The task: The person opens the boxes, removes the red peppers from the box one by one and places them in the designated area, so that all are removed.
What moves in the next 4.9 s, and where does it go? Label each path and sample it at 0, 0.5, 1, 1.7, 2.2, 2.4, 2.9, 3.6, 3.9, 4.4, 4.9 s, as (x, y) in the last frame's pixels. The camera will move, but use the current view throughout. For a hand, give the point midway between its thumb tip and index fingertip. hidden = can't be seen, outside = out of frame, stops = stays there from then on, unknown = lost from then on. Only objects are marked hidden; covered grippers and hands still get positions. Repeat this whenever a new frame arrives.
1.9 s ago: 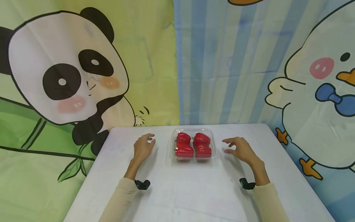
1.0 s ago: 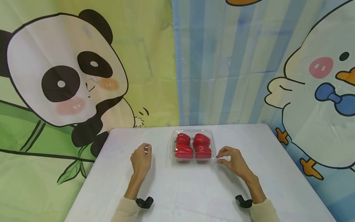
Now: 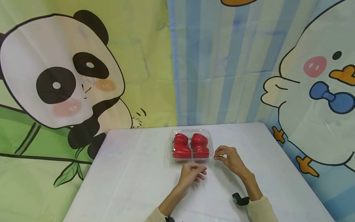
left hand: (204, 168) (212, 164) (213, 161) (213, 161) (213, 162) (213, 162) (213, 161) (214, 160) (212, 161) (210, 164) (209, 167)
right hand: (213, 160) (213, 159) (213, 159) (213, 158) (213, 158) (213, 158) (212, 157) (210, 137) (212, 128) (212, 118) (210, 122)

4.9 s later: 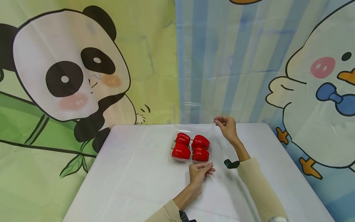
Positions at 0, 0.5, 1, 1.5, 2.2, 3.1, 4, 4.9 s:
clear plastic clamshell box: (191, 144) (191, 148) (191, 152) (191, 154) stops
red bell pepper: (201, 142) (200, 147) (199, 150) stops
left hand: (212, 165) (213, 171) (213, 175) (215, 176) (215, 178) (194, 169) (168, 144) (168, 145)
right hand: (214, 121) (212, 125) (210, 129) (209, 132) (208, 134) (209, 134) (209, 134) (214, 133)

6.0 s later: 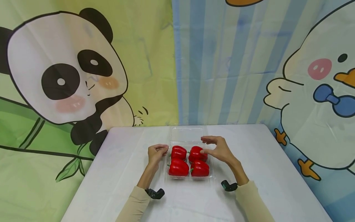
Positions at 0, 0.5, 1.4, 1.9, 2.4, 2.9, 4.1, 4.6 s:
right hand: (199, 146) (198, 149) (196, 152) (195, 153) (196, 153) (194, 153) (194, 151) (196, 147)

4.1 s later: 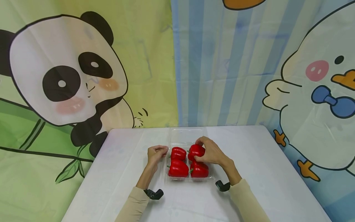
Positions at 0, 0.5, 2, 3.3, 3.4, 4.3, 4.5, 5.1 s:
red bell pepper: (197, 152) (199, 148) (204, 147) (207, 146) (207, 146) (208, 145) stops
right hand: (194, 152) (195, 148) (201, 144) (205, 143) (206, 142) (207, 142) stops

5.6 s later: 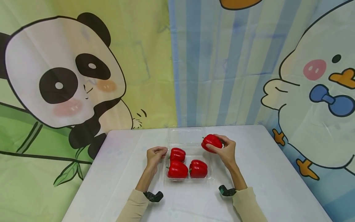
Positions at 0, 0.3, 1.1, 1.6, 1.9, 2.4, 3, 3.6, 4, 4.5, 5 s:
red bell pepper: (212, 143) (213, 142) (216, 142) (217, 141) (218, 141) (220, 141) (222, 141) (223, 141) (223, 140) stops
right hand: (211, 140) (212, 139) (215, 138) (217, 136) (218, 136) (220, 136) (223, 137) (224, 136) stops

